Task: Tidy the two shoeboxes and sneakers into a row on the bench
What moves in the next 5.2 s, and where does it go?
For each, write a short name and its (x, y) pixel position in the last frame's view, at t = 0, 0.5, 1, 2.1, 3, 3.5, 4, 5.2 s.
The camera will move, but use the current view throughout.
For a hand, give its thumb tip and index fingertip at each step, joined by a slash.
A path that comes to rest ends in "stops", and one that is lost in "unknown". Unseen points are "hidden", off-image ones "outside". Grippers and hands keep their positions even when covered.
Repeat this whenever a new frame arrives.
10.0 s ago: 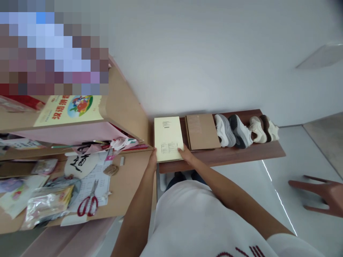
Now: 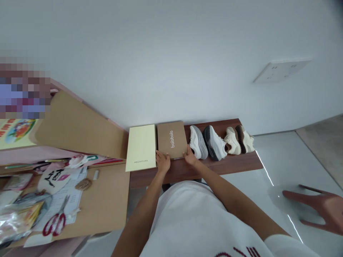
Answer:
white sneaker with dark sole: (215, 143) (215, 143) (213, 142) (210, 135) stops
small cream sneaker: (232, 141) (232, 141) (232, 141) (232, 141) (232, 141) (231, 139) (234, 136) (229, 130)
small cream sneaker: (245, 139) (245, 139) (245, 139) (245, 139) (245, 139) (242, 139) (246, 136) (241, 130)
left hand: (167, 154)/(156, 151) (185, 153)/(179, 146) (200, 157)/(198, 154) (201, 151)/(201, 151) (212, 149)/(210, 143) (231, 154)/(229, 150) (235, 148)/(233, 145) (235, 144)/(234, 138)
right hand: (183, 153)/(185, 143) (207, 150)/(205, 146) (220, 153)/(220, 153) (211, 150)/(211, 150) (221, 145)/(219, 142) (247, 151)/(247, 146) (247, 147)/(246, 143) (243, 141)/(239, 137)

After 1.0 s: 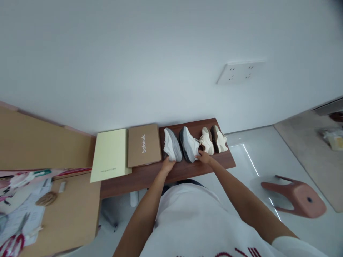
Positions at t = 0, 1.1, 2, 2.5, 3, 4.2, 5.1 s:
white sneaker with dark sole: (189, 144) (185, 137) (186, 138) (190, 138) stops
small cream sneaker: (206, 141) (206, 141) (206, 141) (206, 140) (208, 137) (203, 131) (204, 133)
small cream sneaker: (219, 139) (219, 139) (219, 139) (218, 139) (220, 136) (215, 131) (216, 131)
left hand: (174, 161)/(173, 157) (174, 155)/(175, 154) (184, 153)/(184, 146) (205, 156)/(204, 151) (208, 149)/(208, 147) (209, 145)/(209, 139) (187, 168)/(186, 174)
right hand: (194, 156)/(196, 155) (185, 153)/(185, 152) (193, 147)/(193, 145) (221, 151)/(222, 146) (221, 147)/(221, 143) (217, 142)/(214, 138) (210, 157)/(208, 154)

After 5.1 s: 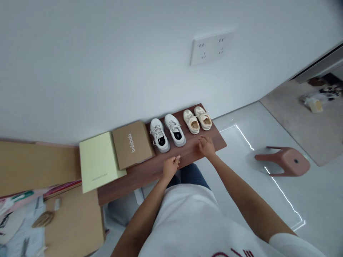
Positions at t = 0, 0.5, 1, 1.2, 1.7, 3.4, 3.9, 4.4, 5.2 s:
brown cardboard shoebox: (132, 144) (132, 144) (132, 144) (132, 144) (132, 144) (132, 144) (133, 145) (136, 143) (142, 150)
left hand: (179, 159)/(180, 165) (197, 146)/(193, 138) (198, 128)/(197, 129) (192, 128)/(193, 129) (190, 136)/(184, 134) (154, 169)/(149, 169) (123, 165)/(122, 162) (123, 163)/(127, 162) (134, 169)/(128, 166)
right hand: (201, 144)/(198, 141) (208, 133)/(211, 126) (206, 124)/(208, 125) (212, 121)/(211, 124) (214, 130)/(212, 131) (185, 160)/(185, 161) (146, 155)/(148, 153) (148, 155)/(151, 150) (163, 158)/(161, 161)

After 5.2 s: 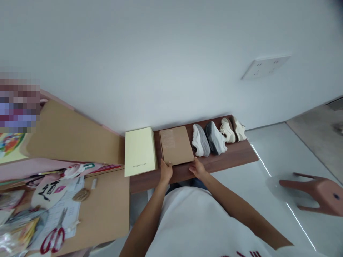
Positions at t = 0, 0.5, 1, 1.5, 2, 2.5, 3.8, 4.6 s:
pale yellow shoebox: (140, 151) (140, 151) (141, 152) (138, 159) (141, 157) (143, 152) stops
left hand: (168, 161)/(161, 159) (146, 167)/(141, 162) (122, 171)/(130, 168) (130, 183)/(127, 176) (153, 185)/(150, 174) (134, 170)/(132, 169) (149, 188)/(152, 188) unknown
right hand: (194, 157)/(192, 160) (173, 171)/(172, 174) (150, 164)/(151, 164) (148, 167)/(144, 172) (157, 168)/(156, 169) (153, 170)/(156, 164) (170, 178)/(169, 179) (166, 168)/(164, 169)

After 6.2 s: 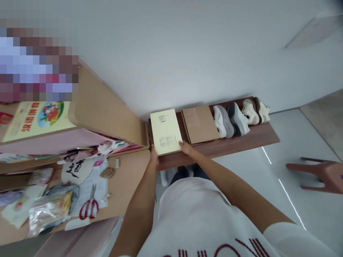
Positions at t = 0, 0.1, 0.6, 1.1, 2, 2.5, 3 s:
left hand: (153, 144)/(160, 143) (153, 145)/(160, 144) (154, 149)/(157, 148) (157, 149)/(157, 150) (165, 149)/(160, 145) (158, 147)/(164, 145) (161, 147)/(163, 147)

